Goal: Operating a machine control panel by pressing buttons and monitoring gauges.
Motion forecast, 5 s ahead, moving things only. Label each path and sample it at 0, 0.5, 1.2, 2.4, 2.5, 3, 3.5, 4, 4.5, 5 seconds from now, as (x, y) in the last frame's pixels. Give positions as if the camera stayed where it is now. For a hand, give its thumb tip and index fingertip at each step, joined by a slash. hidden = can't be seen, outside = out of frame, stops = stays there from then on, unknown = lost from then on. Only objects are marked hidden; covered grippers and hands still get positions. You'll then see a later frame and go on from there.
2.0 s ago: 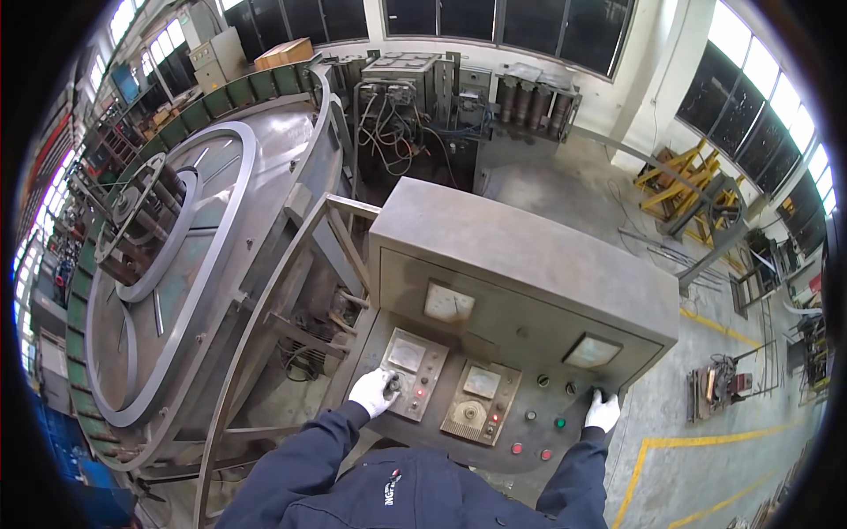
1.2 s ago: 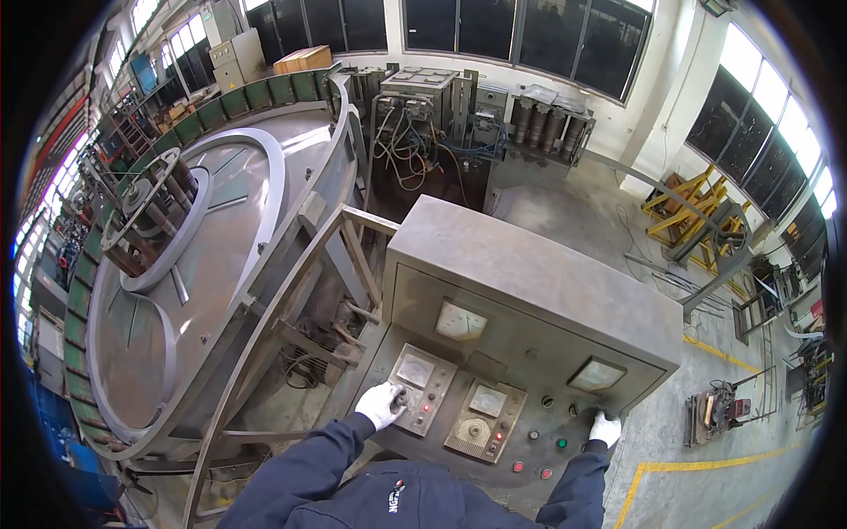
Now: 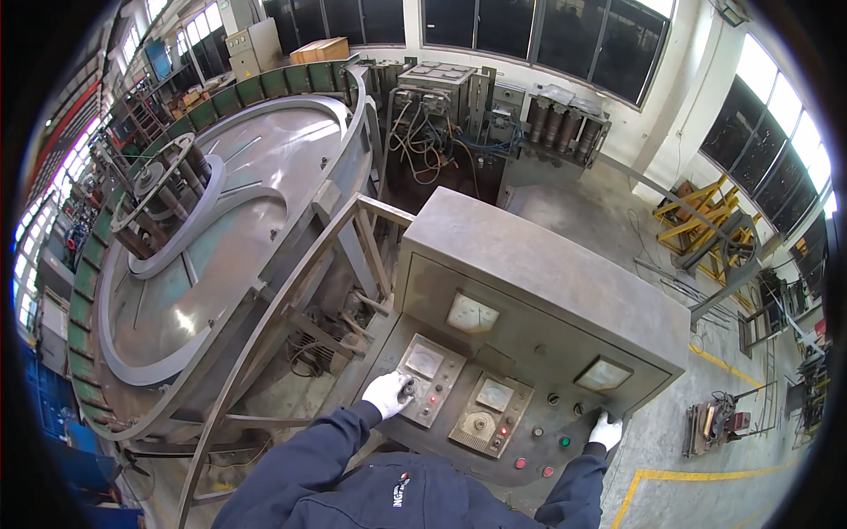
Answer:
right hand: (606, 412)/(615, 419) (596, 420)/(609, 419) (470, 426)/(488, 414) (481, 423)/(491, 416) stops

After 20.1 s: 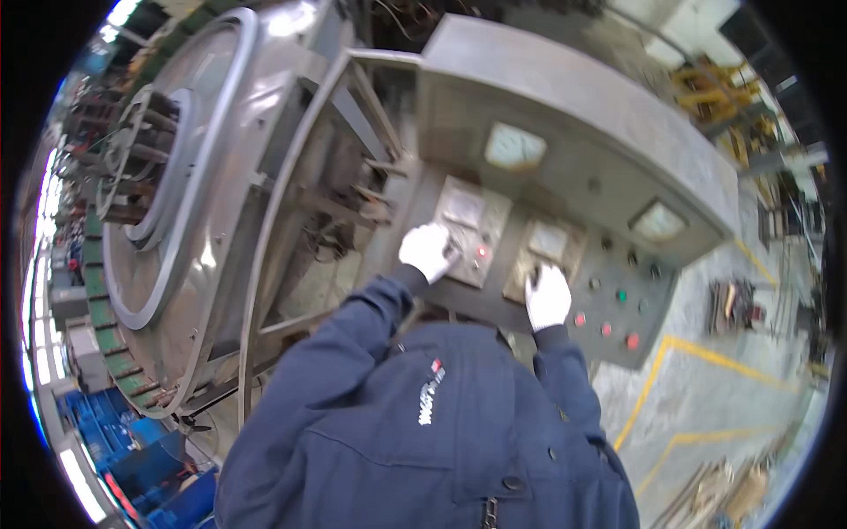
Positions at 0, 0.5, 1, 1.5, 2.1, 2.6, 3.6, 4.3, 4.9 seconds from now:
right hand: (531, 277)/(541, 268) (531, 276)/(539, 267) (531, 276)/(539, 267) (531, 276)/(539, 268) (532, 276)/(540, 268) (530, 278)/(538, 270) (651, 268)/(656, 268) (647, 278)/(658, 268) (651, 269)/(661, 275)

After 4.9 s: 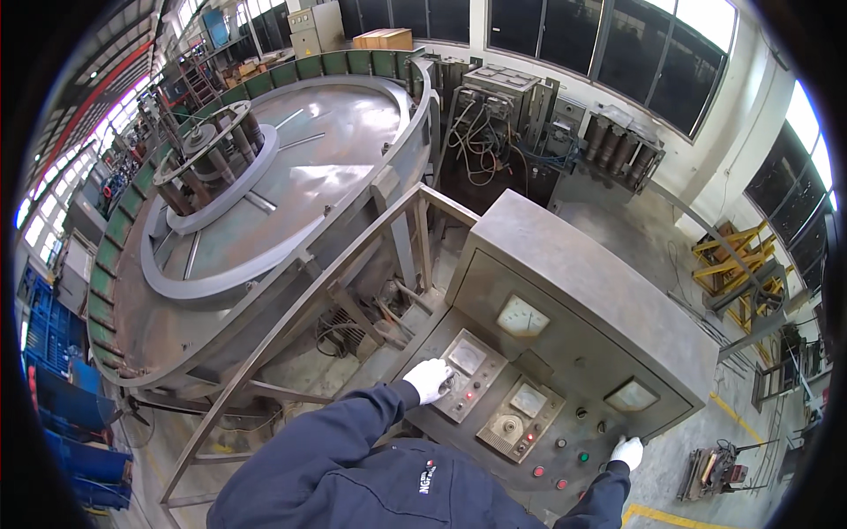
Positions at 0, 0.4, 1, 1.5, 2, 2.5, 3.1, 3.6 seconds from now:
right hand: (622, 438)/(631, 443) (533, 435)/(549, 425) (503, 433)/(516, 422) stops

